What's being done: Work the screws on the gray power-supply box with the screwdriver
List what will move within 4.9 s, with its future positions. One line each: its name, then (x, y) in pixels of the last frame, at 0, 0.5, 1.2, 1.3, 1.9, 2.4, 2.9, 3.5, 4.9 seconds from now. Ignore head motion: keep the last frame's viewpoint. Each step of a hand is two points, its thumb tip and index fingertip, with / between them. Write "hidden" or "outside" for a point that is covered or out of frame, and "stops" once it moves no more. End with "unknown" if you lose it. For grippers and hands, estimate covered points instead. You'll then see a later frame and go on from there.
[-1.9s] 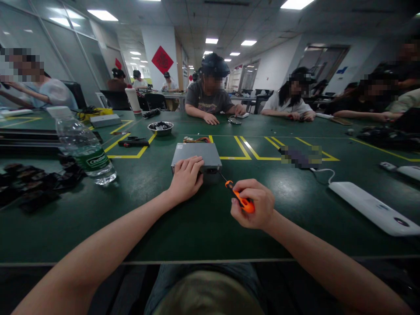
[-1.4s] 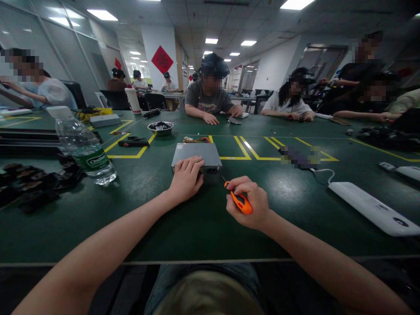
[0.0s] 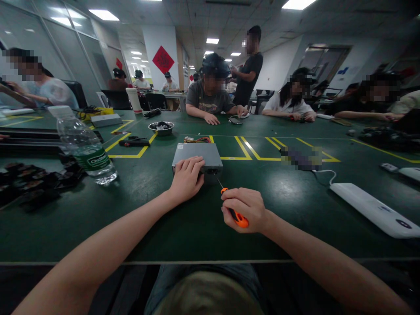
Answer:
orange and black screwdriver: (232, 206) (224, 203) (223, 188) (222, 190) (222, 188) (222, 190) (222, 190) (222, 191) (225, 188)
right hand: (224, 209)/(225, 210) (218, 209)/(218, 209) (220, 199)/(215, 198) (218, 199)/(215, 200) (222, 199)/(216, 200) (222, 198)/(217, 197) (220, 201)/(216, 203) (222, 202)/(219, 203) (226, 198)/(220, 194)

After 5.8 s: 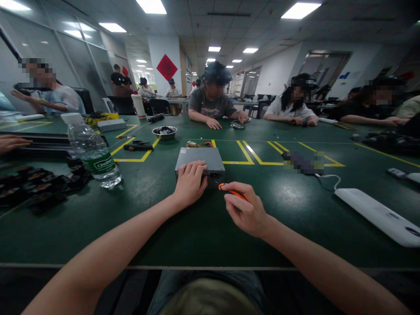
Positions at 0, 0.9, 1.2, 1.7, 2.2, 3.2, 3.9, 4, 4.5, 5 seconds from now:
orange and black screwdriver: (228, 192) (227, 194) (228, 195) (228, 190) (228, 190) (243, 193) (242, 191) (242, 191) (240, 190) (236, 196)
right hand: (229, 202)/(221, 199) (226, 204)/(223, 198) (228, 203)/(225, 195) (227, 199)/(225, 191) (229, 198)/(222, 196) (242, 197)/(241, 201) (240, 197)/(240, 201) (241, 197)/(241, 201) (238, 197)/(237, 200) (232, 210)/(229, 211)

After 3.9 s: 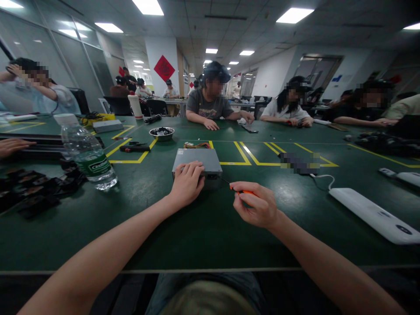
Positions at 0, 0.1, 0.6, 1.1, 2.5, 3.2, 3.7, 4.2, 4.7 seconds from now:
orange and black screwdriver: (239, 192) (239, 192) (237, 191) (233, 197) (231, 202) (238, 201) (240, 202) (238, 202) (236, 203)
right hand: (237, 198)/(237, 202) (238, 197)/(238, 202) (236, 198)/(234, 200) (229, 211)/(226, 212) (233, 215)/(227, 203) (243, 212)/(239, 205) (244, 209)/(246, 201) (241, 210)/(242, 205) (238, 212)/(238, 206)

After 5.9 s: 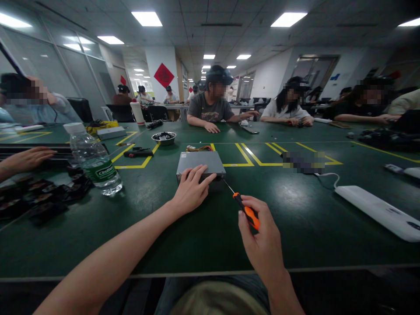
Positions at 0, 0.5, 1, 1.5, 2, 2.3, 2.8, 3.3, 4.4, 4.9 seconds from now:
orange and black screwdriver: (241, 203) (242, 203) (244, 204) (240, 206) (228, 203) (227, 204) (228, 204) (228, 203) (220, 203) (218, 207)
left hand: (206, 186)/(215, 175) (210, 191)/(223, 180) (212, 192)/(222, 181) (204, 185)/(210, 177) (203, 182)/(208, 170) stops
right hand: (243, 213)/(243, 203) (247, 211)/(244, 202) (247, 213)/(248, 208) (242, 215)/(241, 209) (231, 213)/(228, 207) (230, 214)/(228, 209) (231, 214)/(228, 209) (230, 214)/(229, 209) (223, 215)/(215, 210) (218, 221)/(213, 221)

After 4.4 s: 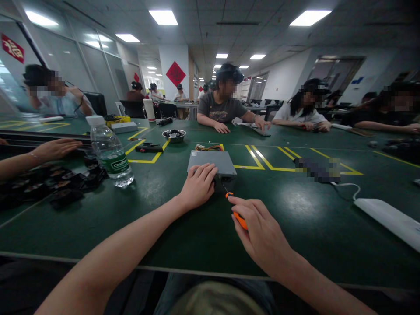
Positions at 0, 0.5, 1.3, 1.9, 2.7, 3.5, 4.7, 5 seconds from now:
orange and black screwdriver: (234, 205) (230, 208) (237, 201) (243, 189) (239, 196) stops
right hand: (236, 216)/(228, 211) (229, 223)/(225, 222) (235, 208)/(237, 204) (244, 195)/(239, 193) (240, 204)/(233, 205) (238, 207)/(232, 211) (234, 212)/(232, 216) (239, 209)/(234, 210)

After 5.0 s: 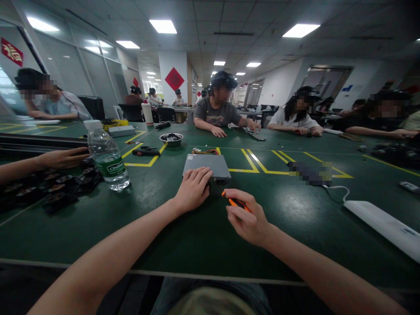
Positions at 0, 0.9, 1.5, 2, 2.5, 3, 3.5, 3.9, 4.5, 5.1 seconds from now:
orange and black screwdriver: (231, 200) (227, 207) (229, 207) (232, 204) (228, 212) (227, 214) (227, 212) (227, 214) (231, 211) (236, 213)
right hand: (232, 211)/(226, 212) (224, 219)/(221, 222) (228, 218)/(226, 219) (231, 216)/(231, 213) (226, 225)/(226, 222) (220, 230)/(222, 226) (221, 229)/(219, 225) (220, 233)/(223, 230) (225, 225)/(224, 210) (232, 225)/(231, 224)

